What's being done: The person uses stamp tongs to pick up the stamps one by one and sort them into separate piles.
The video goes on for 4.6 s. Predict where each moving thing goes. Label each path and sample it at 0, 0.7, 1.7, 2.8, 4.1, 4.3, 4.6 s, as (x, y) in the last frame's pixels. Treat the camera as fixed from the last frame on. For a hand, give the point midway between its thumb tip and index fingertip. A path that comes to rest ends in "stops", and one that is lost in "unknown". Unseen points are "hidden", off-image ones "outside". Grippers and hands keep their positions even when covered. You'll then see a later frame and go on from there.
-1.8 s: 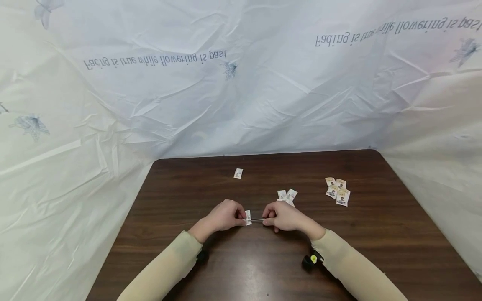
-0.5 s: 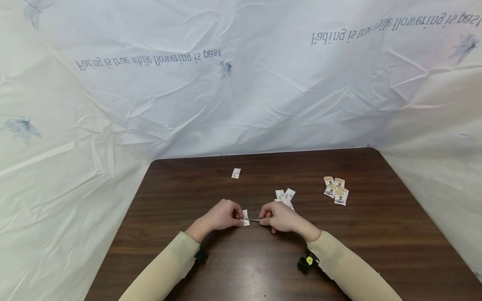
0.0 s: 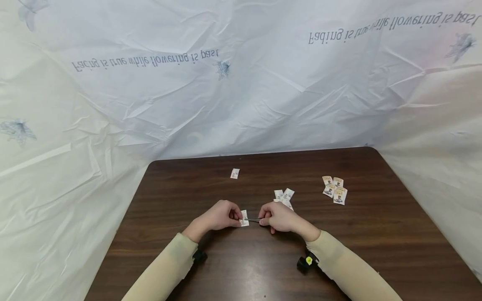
metal stamp tongs: (255, 220) (255, 220) (259, 218) (285, 210) (306, 206) stops
white postage stamp: (244, 218) (244, 218) (247, 216) (272, 206) (293, 202) stops
right hand: (262, 224) (262, 224) (267, 223) (290, 216) (313, 210) stops

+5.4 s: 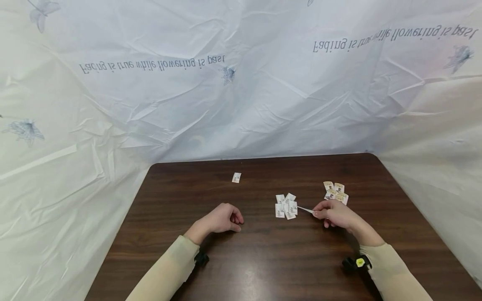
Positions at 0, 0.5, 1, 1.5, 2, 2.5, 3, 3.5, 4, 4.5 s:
metal stamp tongs: (308, 211) (306, 207) (291, 203) (252, 188) (248, 181) (247, 180) (248, 180) (247, 184) (250, 192) (254, 199)
white postage stamp: (236, 177) (236, 177) (236, 177) (236, 177) (238, 179) (238, 178) (238, 178) (237, 183) (239, 193) (241, 201)
right hand: (316, 216) (312, 212) (294, 205) (256, 191) (250, 184) (250, 183) (251, 184) (251, 186) (255, 194) (260, 202)

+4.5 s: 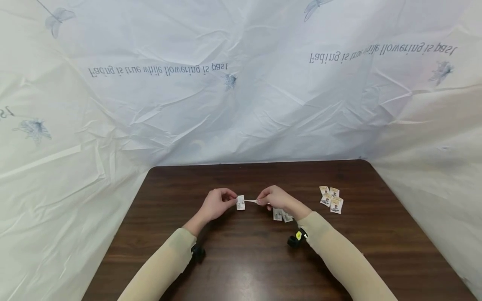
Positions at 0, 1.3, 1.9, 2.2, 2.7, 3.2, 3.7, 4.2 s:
metal stamp tongs: (252, 201) (293, 216) (293, 218) (294, 220) (299, 219) (265, 201) (251, 203) (252, 205)
white postage stamp: (240, 202) (279, 216) (279, 218) (280, 220) (279, 221) (279, 221) hidden hidden
left hand: (238, 201) (254, 214) (251, 213) (251, 212) (245, 208) (235, 201) (230, 202) (230, 202)
right hand: (258, 204) (300, 219) (300, 222) (301, 224) (305, 221) (271, 208) (251, 206) (251, 209)

